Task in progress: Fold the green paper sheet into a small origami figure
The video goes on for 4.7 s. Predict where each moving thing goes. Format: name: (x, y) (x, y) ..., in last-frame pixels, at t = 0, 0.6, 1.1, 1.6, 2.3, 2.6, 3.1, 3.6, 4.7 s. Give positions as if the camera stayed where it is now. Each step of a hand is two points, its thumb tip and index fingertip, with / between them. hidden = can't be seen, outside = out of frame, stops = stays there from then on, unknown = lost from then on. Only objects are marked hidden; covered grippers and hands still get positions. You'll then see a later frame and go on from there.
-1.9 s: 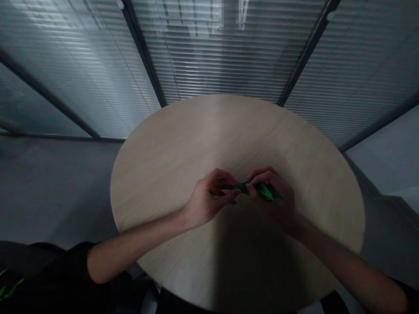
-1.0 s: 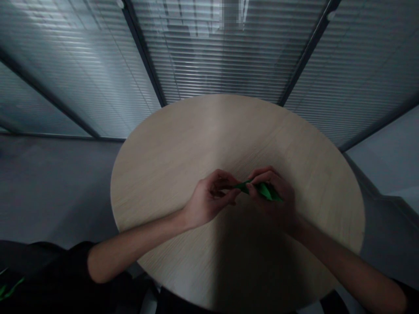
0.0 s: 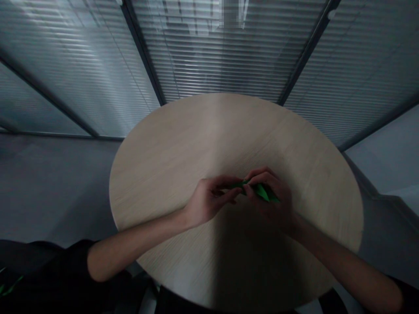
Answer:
folded green origami paper: (255, 188) (255, 189) (256, 188) (255, 188) (252, 187) (251, 187) (247, 187) (241, 187) (240, 190)
left hand: (242, 192)/(245, 183) (239, 189)/(246, 183) (240, 191)/(247, 186) (241, 191)/(245, 184) (243, 190)/(241, 184) (242, 191)/(240, 184) (236, 189)/(237, 183) (232, 183)/(229, 180) (235, 188)/(232, 180)
right hand: (245, 187)/(249, 189) (246, 188)/(247, 187) (247, 187)/(250, 187) (248, 187)/(251, 184) (245, 188)/(246, 184) (245, 189)/(246, 183) (242, 194)/(242, 180) (253, 191)/(248, 174) (246, 184)/(243, 178)

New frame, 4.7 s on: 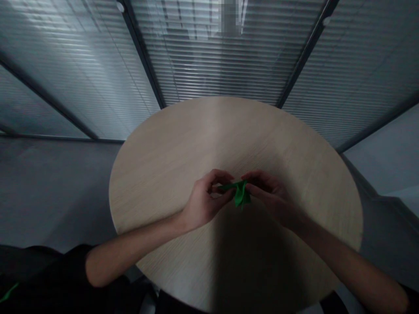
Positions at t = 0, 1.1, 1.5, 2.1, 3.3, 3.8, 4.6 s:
folded green origami paper: (240, 192) (238, 193) (244, 187) (252, 187) (256, 188) stops
left hand: (235, 190)/(232, 182) (239, 194)/(240, 193) (238, 188)/(236, 190) (242, 192)/(243, 191) (238, 188)/(240, 199) (239, 191)/(239, 194) (238, 189)/(239, 190)
right hand: (246, 186)/(243, 181) (244, 187)/(241, 182) (251, 179)/(246, 175) (242, 188)/(243, 178) (246, 188)/(254, 176) stops

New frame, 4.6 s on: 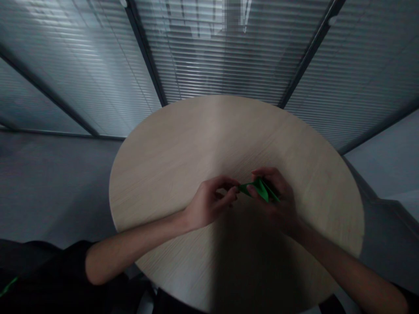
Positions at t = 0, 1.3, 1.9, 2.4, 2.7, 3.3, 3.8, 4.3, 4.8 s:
folded green origami paper: (257, 188) (255, 188) (252, 189) (245, 186) (242, 186) (240, 188) (243, 185) (237, 190) (236, 187)
left hand: (239, 189)/(240, 190) (242, 193)/(240, 195) (243, 194)/(242, 194) (236, 188)/(233, 193) (237, 189)/(233, 193) (235, 190)/(233, 195) (241, 207)/(242, 180) (239, 209)/(241, 186) (231, 199)/(233, 188)
right hand: (249, 187)/(254, 176) (247, 189)/(251, 177) (245, 192)/(248, 178) (247, 196)/(247, 178) (247, 192)/(247, 185) (247, 192)/(247, 188) (247, 186)/(250, 183) (240, 192)/(243, 189) (239, 194)/(244, 192)

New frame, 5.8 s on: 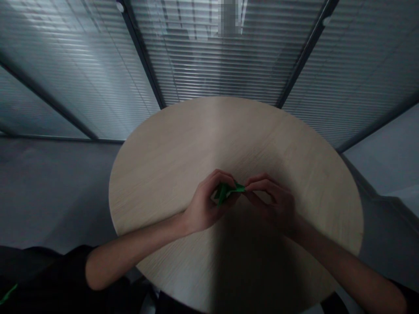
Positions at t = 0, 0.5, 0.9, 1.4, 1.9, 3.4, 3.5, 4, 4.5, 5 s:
left hand: (238, 197)/(235, 190) (237, 194)/(233, 190) (236, 193)/(232, 190) (234, 191)/(229, 187) (235, 192)/(230, 189) (234, 191)/(229, 187) (235, 191)/(229, 187) (232, 194)/(230, 186) (232, 196)/(231, 188) (231, 204)/(236, 188)

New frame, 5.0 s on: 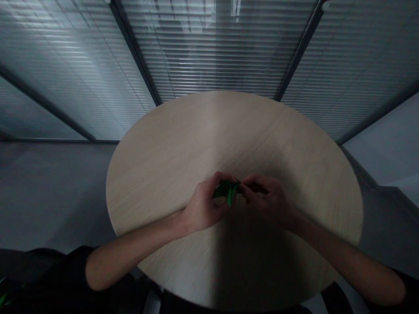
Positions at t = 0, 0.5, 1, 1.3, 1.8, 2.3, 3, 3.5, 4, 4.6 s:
folded green origami paper: (230, 190) (231, 191) (233, 190) (235, 191) (237, 188) (237, 186) (228, 180) stops
left hand: (230, 200)/(234, 184) (235, 203)/(238, 184) (231, 210)/(244, 182) (231, 208)/(245, 183) (230, 190)/(241, 176) (232, 192)/(240, 178) (225, 184)/(230, 172) (226, 185)/(228, 175) stops
right hand: (238, 187)/(238, 192) (238, 187)/(236, 189) (239, 187)/(236, 187) (240, 188)/(239, 189) (239, 188)/(235, 187) (242, 187)/(236, 187) (247, 188)/(244, 184) (243, 187)/(244, 185) (245, 188)/(249, 183) (246, 185)/(248, 182)

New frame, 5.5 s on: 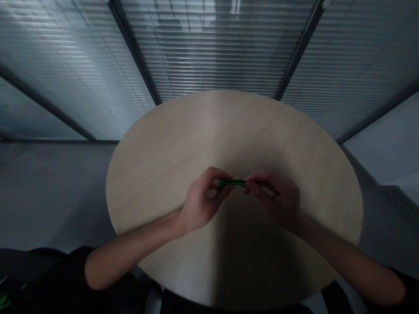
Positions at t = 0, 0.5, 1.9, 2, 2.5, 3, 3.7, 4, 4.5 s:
left hand: (230, 187)/(230, 181) (229, 185)/(229, 183) (232, 186)/(235, 187) (231, 185)/(233, 186) (231, 184)/(233, 185) (230, 183)/(231, 182) (230, 182)/(230, 182) (230, 182)/(230, 183) (228, 175)/(233, 172)

